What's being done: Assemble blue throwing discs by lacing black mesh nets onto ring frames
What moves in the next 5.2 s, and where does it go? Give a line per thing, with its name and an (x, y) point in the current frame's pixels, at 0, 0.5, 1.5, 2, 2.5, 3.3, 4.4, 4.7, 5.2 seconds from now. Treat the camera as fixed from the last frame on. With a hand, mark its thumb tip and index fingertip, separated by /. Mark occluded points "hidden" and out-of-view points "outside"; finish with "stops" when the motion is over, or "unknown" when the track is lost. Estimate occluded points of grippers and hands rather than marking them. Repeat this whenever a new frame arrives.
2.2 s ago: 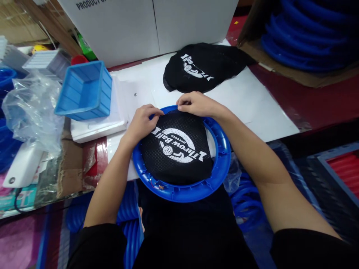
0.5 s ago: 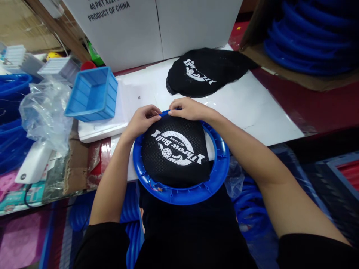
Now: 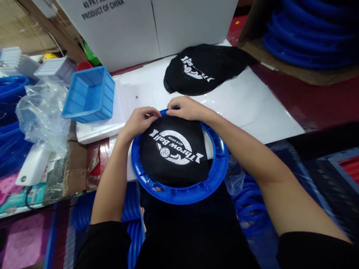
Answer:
blue ring frame with black mesh net: (179, 155) (179, 157) (175, 156) (180, 141) (177, 148) (177, 155) (178, 152) stops
left hand: (157, 117)/(162, 118) (161, 122)/(161, 122) (164, 124)/(160, 121) (151, 117)/(147, 117) (166, 135)/(168, 124) (153, 121)/(155, 123) (151, 120)/(155, 119) (150, 120)/(156, 119) (149, 121)/(157, 122)
right hand: (167, 112)/(169, 115) (180, 115)/(181, 113) (172, 116)/(169, 115) (184, 130)/(190, 125) (179, 133)/(179, 123) (190, 121)/(193, 122) (189, 112)/(194, 114) stops

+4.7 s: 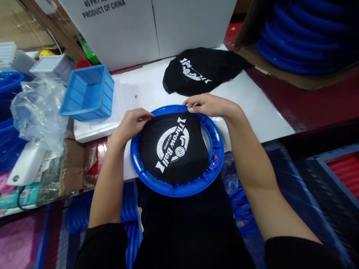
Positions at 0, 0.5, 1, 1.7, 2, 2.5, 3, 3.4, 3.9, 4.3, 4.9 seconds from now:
left hand: (149, 119)/(155, 118) (148, 120)/(156, 121) (161, 128)/(164, 119) (159, 118)/(158, 119) (156, 114)/(158, 115) (157, 112)/(159, 109) (157, 113)/(161, 112) (162, 117)/(166, 115) (168, 117)/(174, 116) (166, 112)/(169, 112) (164, 107)/(168, 106)
right hand: (189, 112)/(194, 113) (189, 111)/(192, 113) (189, 112)/(191, 113) (178, 121)/(174, 117) (179, 112)/(182, 114) (182, 109)/(185, 112) (181, 108)/(179, 110) (182, 109)/(181, 111) (181, 107)/(178, 110) (180, 105)/(174, 108) (172, 108)/(169, 111)

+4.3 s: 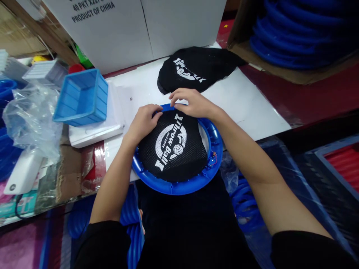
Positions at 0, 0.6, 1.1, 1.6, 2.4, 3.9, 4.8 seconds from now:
blue ring frame with black mesh net: (177, 149) (176, 147) (177, 147) (177, 148) (175, 147) (172, 166) (173, 165)
left hand: (161, 114)/(165, 113) (159, 109)/(163, 107) (160, 108)/(163, 107) (157, 109)/(164, 110) (160, 113)/(165, 112) (145, 137)/(147, 138) (140, 133)/(144, 131)
right hand: (175, 106)/(169, 109) (168, 109)/(164, 112) (170, 104)/(168, 109) (170, 105)/(168, 109) (168, 105)/(165, 110) (174, 128)/(175, 126) (173, 121)/(175, 124)

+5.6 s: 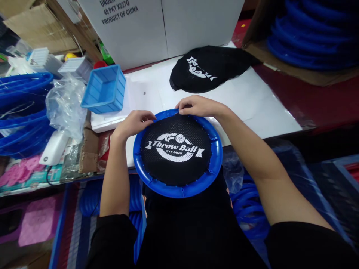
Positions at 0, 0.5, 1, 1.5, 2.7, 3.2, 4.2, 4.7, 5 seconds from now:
left hand: (153, 122)/(157, 122) (164, 129)/(164, 124) (159, 120)/(161, 121) (158, 119)/(161, 118) (157, 119)/(162, 118) (155, 120)/(161, 120) (164, 116)/(166, 114) (163, 118)/(167, 117) (163, 118)/(167, 117)
right hand: (180, 113)/(182, 115) (179, 113)/(173, 115) (173, 116)/(173, 118) (174, 115)/(174, 115) (176, 115)/(174, 117) (176, 115)/(174, 116) (168, 115)/(167, 116) stops

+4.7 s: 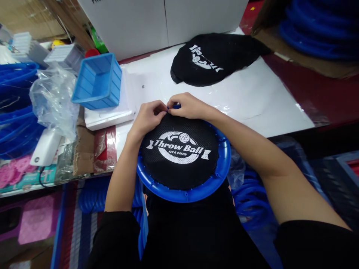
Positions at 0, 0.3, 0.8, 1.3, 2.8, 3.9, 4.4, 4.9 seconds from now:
blue ring frame with black mesh net: (183, 154) (184, 155) (183, 154) (182, 154) (177, 157) hidden hidden (207, 165)
left hand: (164, 114)/(168, 113) (164, 114)/(168, 114) (168, 117)/(169, 117) (166, 130)/(166, 121) (155, 168)/(134, 162) unknown
right hand: (171, 111)/(168, 112) (171, 111)/(169, 112) (174, 114)/(172, 116) (173, 115)/(173, 117) (193, 144)/(189, 119) (222, 128)/(218, 107) unknown

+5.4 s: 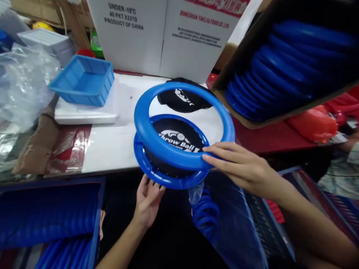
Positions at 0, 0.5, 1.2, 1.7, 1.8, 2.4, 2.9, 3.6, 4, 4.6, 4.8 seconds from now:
blue ring frame with black mesh net: (173, 152) (169, 147) (160, 153) (165, 159) (165, 160) (166, 161) (164, 152) (167, 149) (164, 148) stops
smooth blue cover ring: (184, 125) (167, 144) (142, 179) hidden hidden (157, 192) (164, 153) (167, 148) (166, 146) stops
left hand: (158, 184)/(152, 168) (172, 176)/(143, 148) (161, 171)/(132, 143) (161, 175)/(142, 151) (163, 176)/(146, 154) (165, 182)/(151, 159) (157, 183)/(153, 177) (156, 180)/(151, 184) (156, 180)/(152, 183) (157, 180)/(151, 177) (157, 181)/(150, 173)
right hand: (221, 164)/(205, 155) (196, 168)/(188, 157) (192, 187)/(177, 158) (189, 186)/(176, 156) (186, 188)/(172, 158) (182, 193)/(164, 172) (169, 196)/(159, 186) (169, 196)/(156, 189) (172, 195)/(156, 187) (169, 192)/(162, 185) (195, 164)/(199, 154)

